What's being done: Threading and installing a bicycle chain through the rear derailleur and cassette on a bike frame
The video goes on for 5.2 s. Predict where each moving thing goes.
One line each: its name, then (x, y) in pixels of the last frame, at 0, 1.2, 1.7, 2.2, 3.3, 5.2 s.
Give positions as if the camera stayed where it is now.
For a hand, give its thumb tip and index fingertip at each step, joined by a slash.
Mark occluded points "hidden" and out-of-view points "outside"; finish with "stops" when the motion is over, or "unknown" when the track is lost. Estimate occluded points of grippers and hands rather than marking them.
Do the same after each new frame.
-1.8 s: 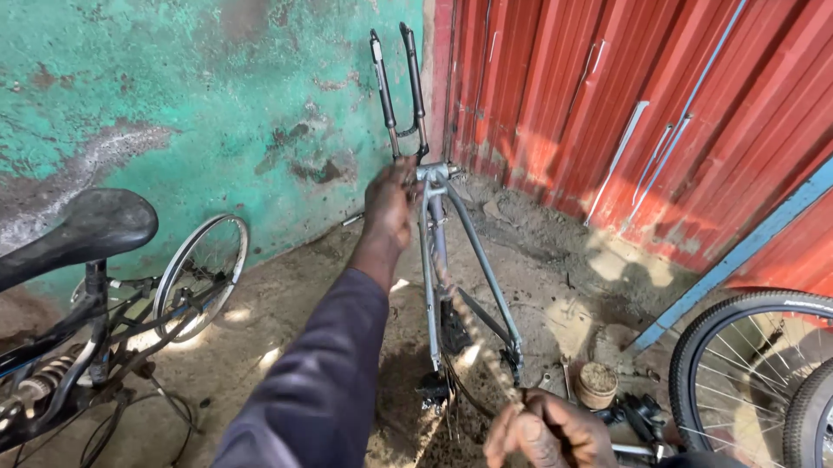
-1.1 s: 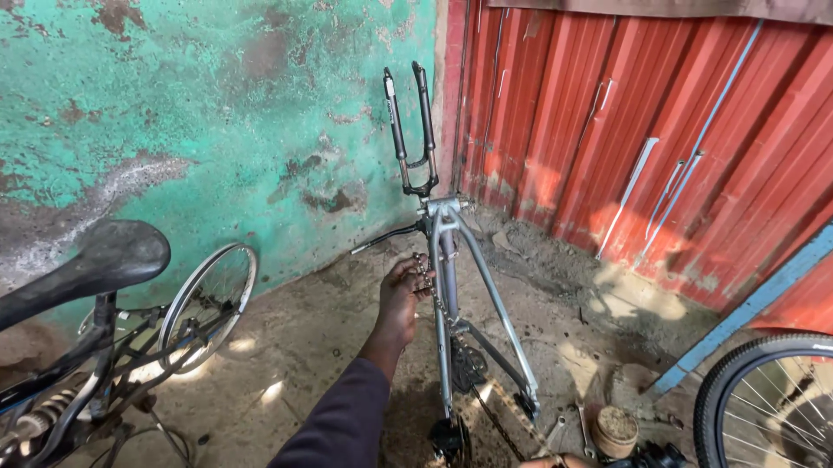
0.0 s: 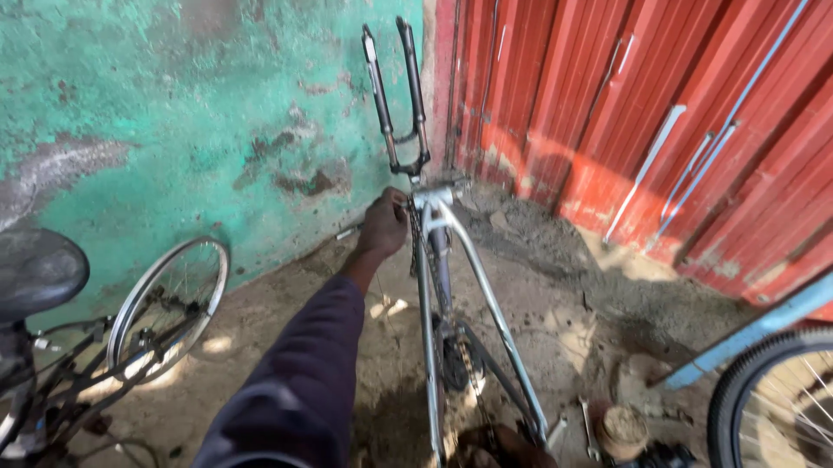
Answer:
bicycle chain: (432, 292) (424, 388) (438, 405) (438, 422) (420, 428) (427, 391)
black rear derailleur: (429, 458) (429, 458) (429, 458) (420, 467) outside outside
right hand: (482, 440)/(474, 430) outside outside outside outside outside

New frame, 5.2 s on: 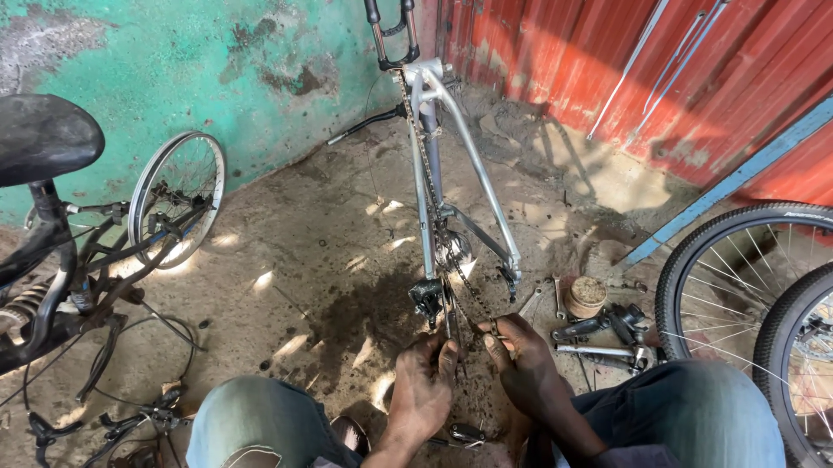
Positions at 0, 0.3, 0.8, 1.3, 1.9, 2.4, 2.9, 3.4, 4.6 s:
left hand: (457, 357)/(451, 355) (405, 350)/(423, 344) (449, 361)/(451, 356) (465, 358)/(455, 347) (442, 357)/(453, 346) (433, 374)/(431, 352) (458, 388)/(441, 355) (459, 378)/(441, 342) (467, 370)/(467, 364)
right hand: (490, 344)/(480, 330) (485, 351)/(483, 352) (473, 361)/(467, 353) (475, 349)/(466, 346) (473, 343)/(465, 342) (473, 336)/(465, 339) (467, 352)/(461, 337) (460, 349)/(462, 340) (465, 337)/(464, 326)

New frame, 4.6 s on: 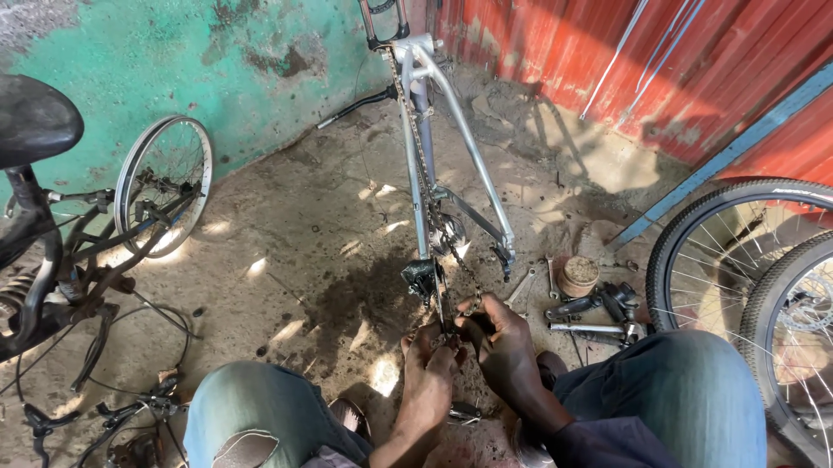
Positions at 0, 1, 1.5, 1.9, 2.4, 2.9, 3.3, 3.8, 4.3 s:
bicycle chain: (435, 221) (410, 183) (416, 207) (422, 231) (432, 269) (427, 214) (418, 209) (422, 214) (424, 211)
round tan container: (578, 276) (566, 259) (564, 255) (489, 309) hidden hidden hidden hidden hidden
black rear derailleur: (423, 281) (395, 286) (388, 309) (382, 330) (420, 281) (423, 285) stops
left hand: (460, 356)/(460, 350) (420, 355)/(434, 351) unknown
right hand: (457, 323)/(457, 312) (568, 248)/(557, 225) (558, 273)/(568, 240) (496, 291)/(483, 288) (467, 432)/(458, 417) (483, 329)/(466, 323) (454, 333)/(453, 312) (444, 338)/(453, 328) (453, 334)/(454, 323)

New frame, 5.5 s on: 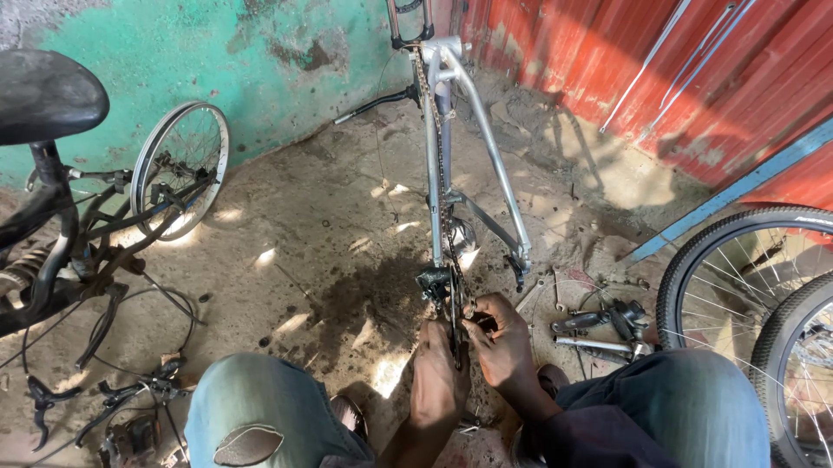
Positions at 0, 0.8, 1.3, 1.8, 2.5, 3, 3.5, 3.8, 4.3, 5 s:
left hand: (451, 340)/(434, 322) (462, 348)/(442, 316) (456, 329)/(468, 351) (461, 353)/(434, 323) (464, 362)/(448, 341) (453, 358)/(445, 326) (429, 339)/(428, 330) (434, 334)/(426, 336) (438, 354)/(426, 347) (450, 361)/(454, 356)
right hand: (469, 332)/(469, 314) (462, 330)/(465, 314) (473, 332)/(468, 304) (463, 308)/(462, 297) (468, 301)/(462, 290) (468, 295)/(459, 272) (450, 306)/(445, 309) (457, 313)/(456, 315) (460, 309)/(458, 296) (455, 330)/(457, 318)

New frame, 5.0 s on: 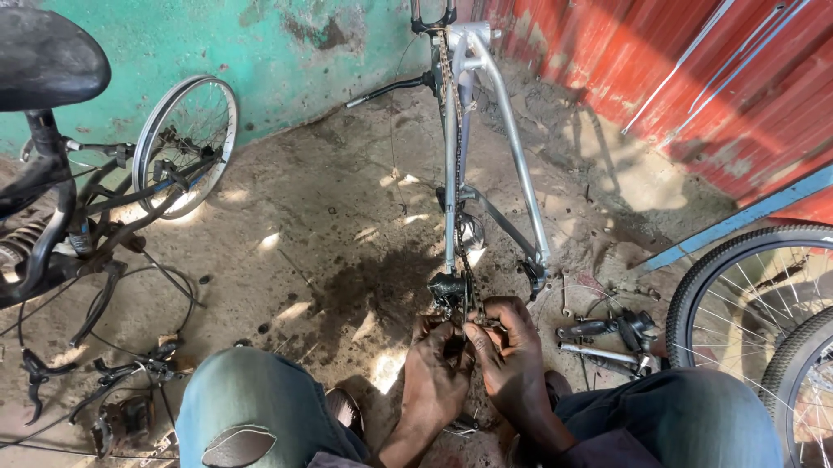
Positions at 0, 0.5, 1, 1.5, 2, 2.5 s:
left hand: (457, 363)/(461, 358) (459, 359)/(447, 321) (435, 318)/(466, 326) (435, 325)/(440, 320) (464, 352)/(445, 323) (450, 354)/(459, 340)

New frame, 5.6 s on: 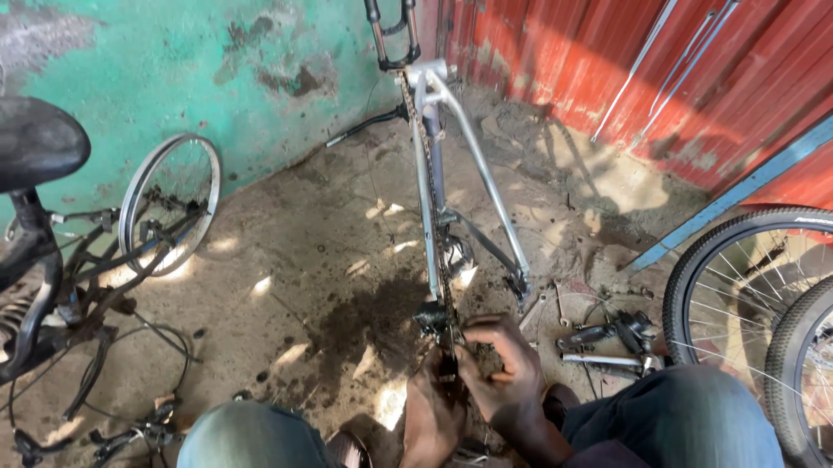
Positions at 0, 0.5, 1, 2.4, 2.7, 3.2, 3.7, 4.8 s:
bicycle chain: (437, 241) (427, 239) (439, 231) (424, 238) (420, 233) stops
right hand: (458, 355)/(463, 339) (459, 390)/(472, 373) (460, 392)/(463, 373) (449, 376)/(467, 377) (453, 373)/(467, 373) (457, 360)/(474, 359) (455, 364)/(469, 356) (475, 350)/(485, 350)

